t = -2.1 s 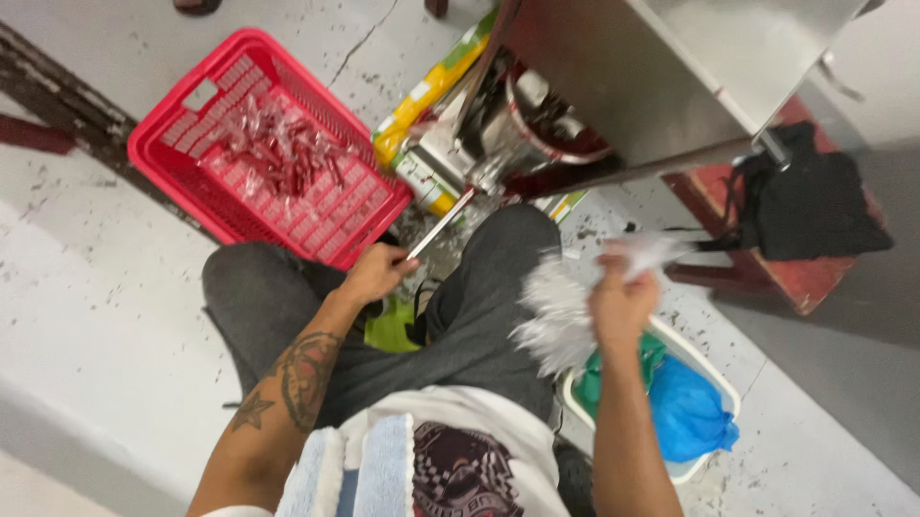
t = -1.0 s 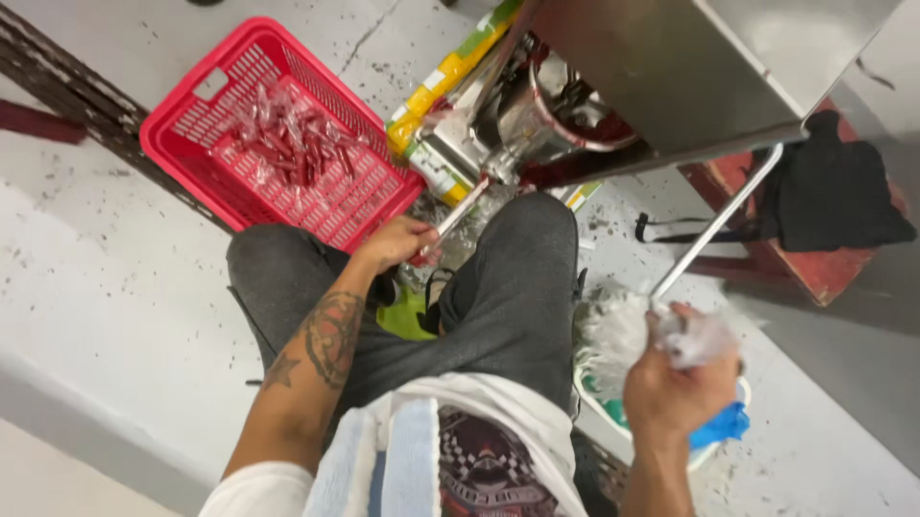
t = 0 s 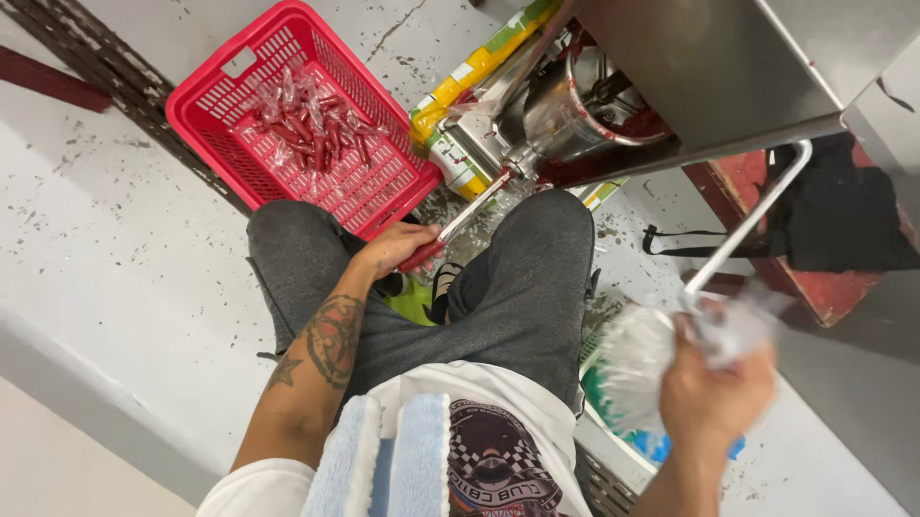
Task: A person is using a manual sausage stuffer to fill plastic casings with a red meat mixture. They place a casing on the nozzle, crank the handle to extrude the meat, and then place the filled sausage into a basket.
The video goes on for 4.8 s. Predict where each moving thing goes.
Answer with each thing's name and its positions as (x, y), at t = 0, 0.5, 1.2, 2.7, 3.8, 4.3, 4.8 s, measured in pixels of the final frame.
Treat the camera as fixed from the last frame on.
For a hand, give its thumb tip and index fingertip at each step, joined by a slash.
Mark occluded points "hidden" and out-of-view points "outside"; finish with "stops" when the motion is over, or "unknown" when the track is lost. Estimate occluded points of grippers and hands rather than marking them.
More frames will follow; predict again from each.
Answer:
bundle of clear plastic casings: (668, 352) (564, 317) (522, 312) (549, 302) hidden hidden (827, 312)
metal crank with black grip: (740, 233) (724, 164) (724, 164) (724, 164) hidden hidden (856, 201)
single plastic sausage casing: hidden hidden (508, 245) (416, 228) (445, 225) (417, 250) (417, 258)
left hand: (440, 227)/(444, 243) (443, 236)/(444, 231) (511, 252)/(502, 227) (404, 245)/(416, 233) (463, 212)/(463, 222) (449, 226)/(444, 234) (444, 235)/(443, 237)
right hand: (685, 315)/(709, 309) (564, 258)/(564, 247) (506, 272)/(516, 274) (561, 235)/(569, 262) unknown

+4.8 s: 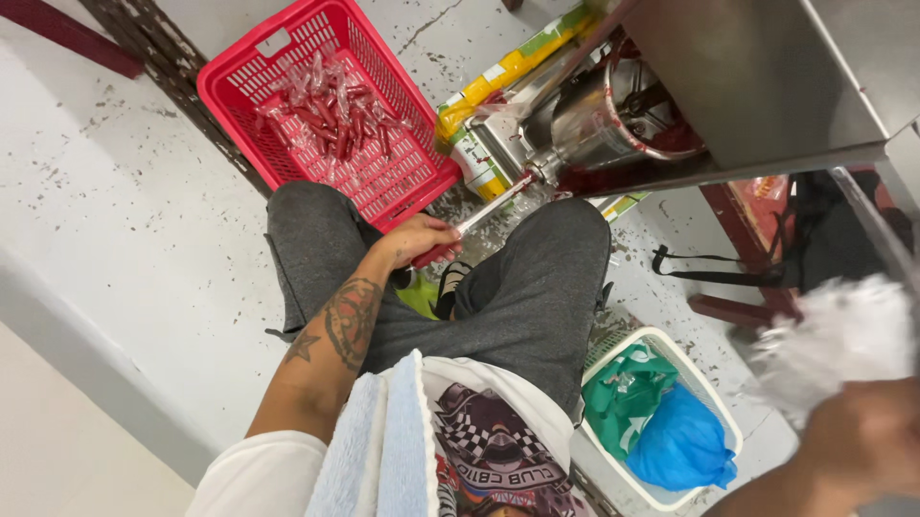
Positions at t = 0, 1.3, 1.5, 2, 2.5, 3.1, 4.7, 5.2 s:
bundle of clear plastic casings: (841, 345) (522, 339) (519, 329) (523, 306) (538, 291) (555, 313) hidden hidden
metal crank with black grip: (880, 237) (732, 192) (732, 192) (732, 192) (732, 192) (732, 192) hidden hidden
single plastic sausage casing: hidden hidden (529, 237) (519, 236) (484, 259) (424, 230) (443, 242) (433, 245)
left hand: (462, 234)/(460, 237) (392, 246)/(393, 239) (516, 261)/(500, 251) (522, 246)/(521, 232) (489, 228)/(465, 231) (413, 232)/(416, 226) (465, 222)/(463, 229) (456, 227)/(457, 238)
right hand: (898, 417)/(883, 413) (541, 256)/(522, 267) (503, 262)/(506, 268) (530, 255)/(534, 266) (576, 239)/(562, 259) (580, 243)/(577, 269) unknown

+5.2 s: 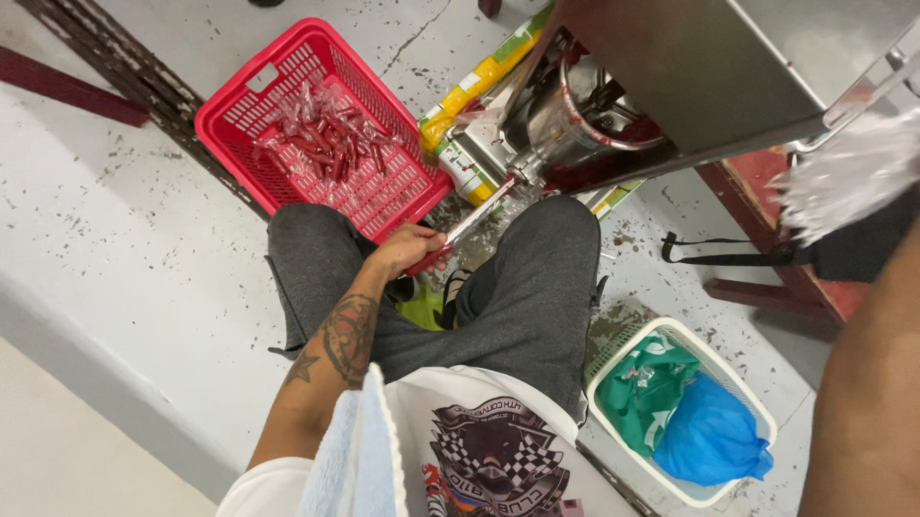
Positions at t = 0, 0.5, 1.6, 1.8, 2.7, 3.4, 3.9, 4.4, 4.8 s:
bundle of clear plastic casings: hidden (658, 392) (520, 324) (530, 324) (552, 317) (639, 280) (692, 258) (718, 248) (784, 314)
metal crank with black grip: hidden (723, 253) (701, 198) (701, 198) (701, 198) (740, 184) (765, 175) (788, 167) (789, 183)
single plastic sausage casing: hidden hidden (513, 265) (475, 275) (443, 245) (477, 206) (434, 255) (424, 268) (428, 267)
left hand: (447, 238)/(450, 249) (445, 255)/(445, 243) (514, 244)/(521, 243) (478, 253)/(465, 247) (447, 249)/(443, 253) (484, 211)/(473, 216) (455, 234)/(457, 239) (444, 245)/(447, 253) (445, 256)/(450, 258)

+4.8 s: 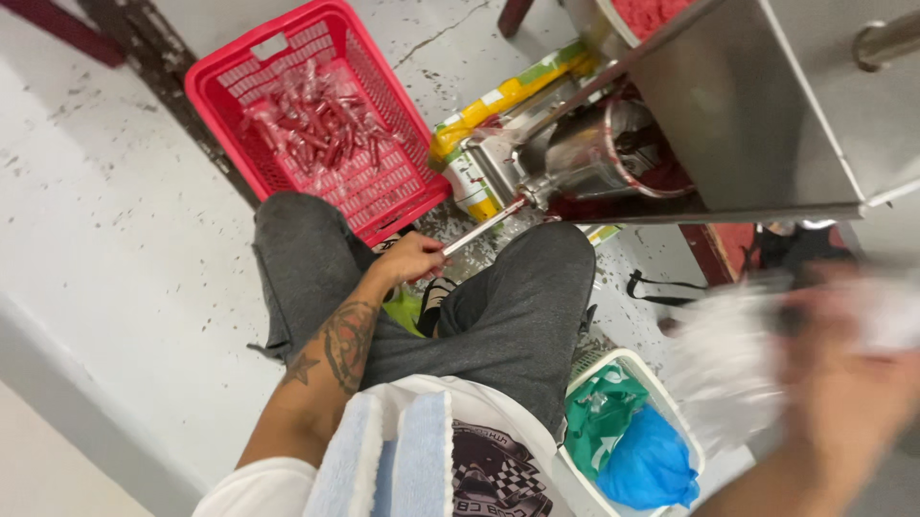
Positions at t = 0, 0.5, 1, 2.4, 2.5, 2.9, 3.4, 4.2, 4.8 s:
bundle of clear plastic casings: (769, 352) (525, 343) (532, 333) (872, 244) (859, 222) (621, 363) (629, 396) (539, 364) (536, 348)
metal crank with black grip: (812, 237) outside outside outside (886, 175) (711, 258) (722, 273) (796, 223) (796, 223)
single plastic sausage casing: hidden (544, 268) (534, 257) (499, 207) (490, 216) (435, 252) (421, 263) (393, 191) hidden
left hand: (448, 256)/(451, 259) (524, 282)/(519, 262) (533, 265)/(534, 231) (508, 200)/(497, 212) (496, 209)/(487, 217) (456, 238)/(452, 241) (449, 244)/(445, 250) (405, 202)/(392, 189) (550, 289)/(534, 264)
right hand: (781, 243)/(776, 248) (531, 276)/(528, 292) (540, 279)/(539, 293) outside outside (663, 313)/(663, 320) (670, 345)/(667, 340) (560, 285)/(544, 292) (526, 309)/(537, 288)

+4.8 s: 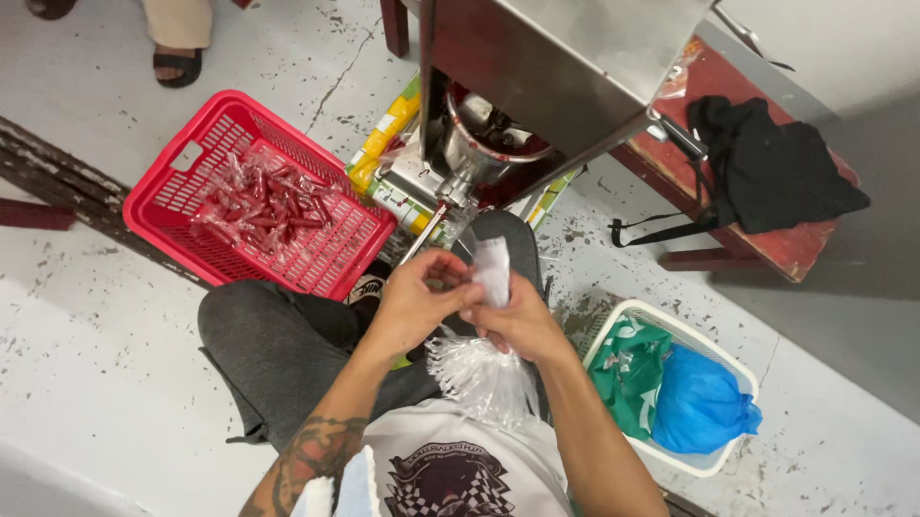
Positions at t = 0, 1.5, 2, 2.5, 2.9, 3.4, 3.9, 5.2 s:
bundle of clear plastic casings: (486, 349) (497, 329) (499, 328) (636, 220) (577, 298) (697, 309) (708, 314) (480, 353)
metal crank with black grip: (678, 135) (678, 135) (678, 135) (678, 135) (613, 206) (682, 219) (703, 211) (615, 169)
single plastic sausage casing: (471, 266) (402, 319) (373, 286) (431, 223) (410, 260) (389, 292) (380, 300) hidden
single plastic sausage casing: hidden (512, 278) (513, 274) hidden hidden hidden hidden (453, 265)
left hand: (482, 287)/(463, 268) (399, 295)/(383, 287) (367, 295)/(366, 280) (429, 224)/(431, 237) (412, 259)/(411, 262) (405, 265)/(409, 267) (397, 277)/(404, 285) (445, 250)/(444, 235)
right hand: (463, 315)/(469, 291) (513, 257)/(502, 268) (512, 253)/(500, 265) (653, 187)/(662, 170) (580, 264)/(597, 261) (746, 299)/(729, 299) (753, 286)/(767, 292) (476, 279)/(466, 301)

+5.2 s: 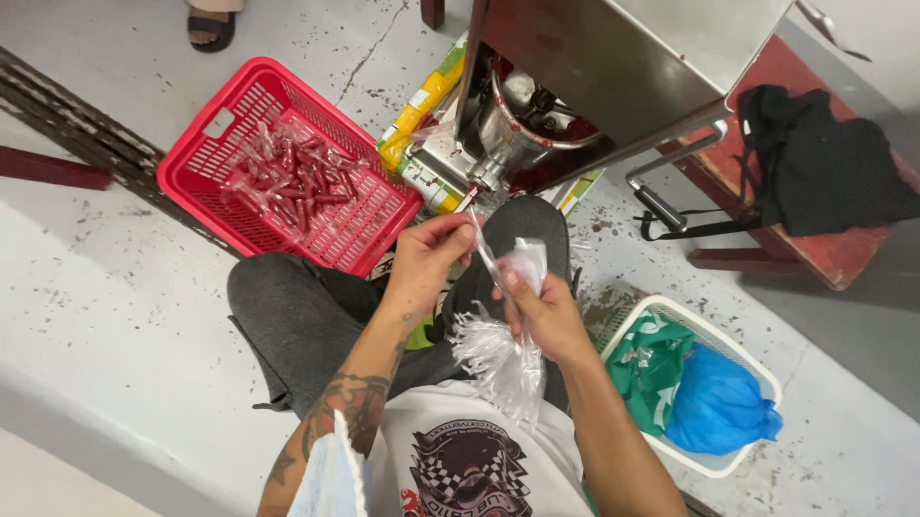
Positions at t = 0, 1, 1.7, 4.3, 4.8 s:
bundle of clear plastic casings: (506, 342) (529, 321) (531, 320) (682, 381) (537, 387)
metal crank with black grip: (661, 162) (661, 162) (661, 162) (725, 222) (661, 160)
single plastic sausage casing: (484, 251) (387, 266) (406, 263) (406, 284) (332, 225)
left hand: (478, 236)/(477, 220) (382, 277)/(384, 263) (399, 267)/(403, 261) (426, 264)/(431, 264) (372, 245)/(336, 210)
right hand: (507, 267)/(495, 289) (539, 248)/(523, 256) (540, 248)/(525, 257) (741, 316)/(735, 288) (532, 281)/(505, 273)

